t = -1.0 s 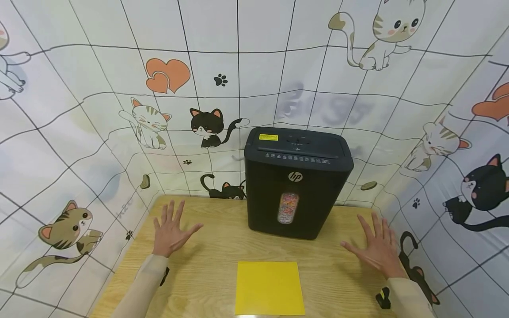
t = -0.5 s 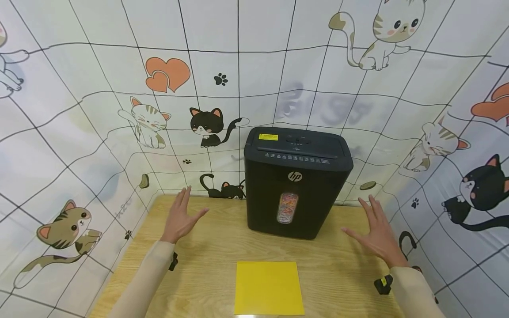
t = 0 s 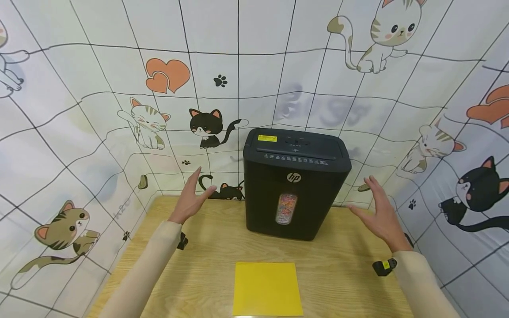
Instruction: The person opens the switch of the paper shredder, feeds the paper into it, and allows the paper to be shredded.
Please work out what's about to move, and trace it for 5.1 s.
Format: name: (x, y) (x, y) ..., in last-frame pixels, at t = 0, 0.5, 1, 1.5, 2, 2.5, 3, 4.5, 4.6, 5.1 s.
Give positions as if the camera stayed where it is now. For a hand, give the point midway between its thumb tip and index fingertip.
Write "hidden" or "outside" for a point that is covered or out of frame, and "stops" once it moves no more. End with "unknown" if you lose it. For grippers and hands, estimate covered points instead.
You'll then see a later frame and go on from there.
left hand: (211, 177) (224, 157) (237, 142) (254, 130) (276, 123) (297, 128) (306, 131) (301, 136) stops
right hand: (361, 191) (353, 177) (342, 173) (336, 175) stops

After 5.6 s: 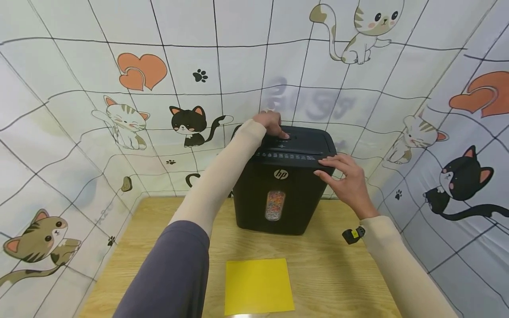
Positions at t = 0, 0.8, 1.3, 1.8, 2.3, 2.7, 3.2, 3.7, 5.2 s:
left hand: (287, 131) (287, 124) (285, 118) (266, 117) (247, 128) (232, 145) (214, 171) (211, 198) (243, 276)
right hand: (322, 169) (321, 169) (321, 168) (323, 169) (325, 167) (335, 168) (339, 185) (330, 205) (280, 270)

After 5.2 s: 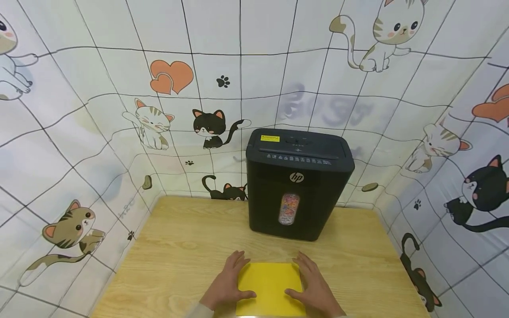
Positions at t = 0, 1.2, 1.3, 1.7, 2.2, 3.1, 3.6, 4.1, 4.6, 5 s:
plain yellow paper sheet: (270, 288) (270, 288) (270, 288) (270, 288) (268, 290) (272, 289) (271, 289) (271, 277) (274, 264) (276, 253)
left hand: (256, 278) (258, 287) (258, 288) (258, 288) (258, 288) (257, 285) (251, 271) (249, 265) (251, 255) (253, 245)
right hand: (292, 274) (284, 285) (284, 286) unknown

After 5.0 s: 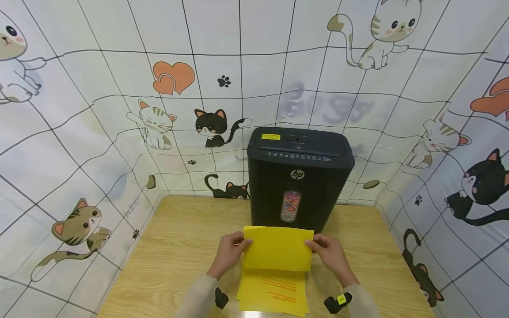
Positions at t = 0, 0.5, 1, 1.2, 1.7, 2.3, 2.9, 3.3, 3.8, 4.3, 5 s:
plain yellow paper sheet: (278, 248) (279, 234) (283, 218) (285, 213) (289, 199) (296, 179) (303, 156) (307, 142) (306, 130) (306, 129) (304, 132)
left hand: (255, 242) (256, 226) (259, 210) (260, 205) (263, 191) (268, 171) (273, 145) (277, 131) (276, 121) (278, 120) (277, 124)
right hand: (310, 242) (312, 228) (316, 214) (318, 209) (324, 196) (335, 175) (344, 152) (348, 136) (346, 125) (344, 124) (340, 129)

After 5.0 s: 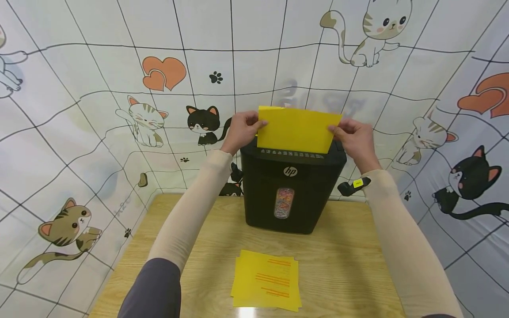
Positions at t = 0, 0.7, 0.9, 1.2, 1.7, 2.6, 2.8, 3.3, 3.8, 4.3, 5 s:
plain yellow paper sheet: (297, 130) (296, 133) (294, 132) (294, 133) (293, 137) (293, 146) (293, 146) hidden hidden hidden hidden
left hand: (270, 122) (270, 126) (268, 127) (269, 128) (266, 132) (268, 126) (267, 125) (258, 126) (248, 138) (240, 161) (236, 194)
right hand: (333, 126) (332, 131) (330, 132) (330, 133) (329, 138) (328, 133) (327, 133) (327, 137) (334, 150) (340, 170) (335, 198)

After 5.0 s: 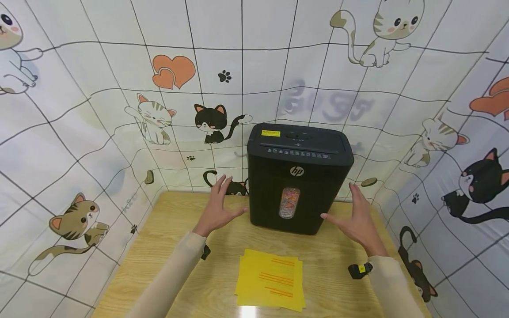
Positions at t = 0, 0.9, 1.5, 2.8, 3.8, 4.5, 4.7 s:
left hand: (242, 193) (245, 228) (254, 250) (264, 278) (264, 277) stops
right hand: (342, 198) (321, 231) (303, 251) (287, 282) (287, 280) (297, 264) (299, 265)

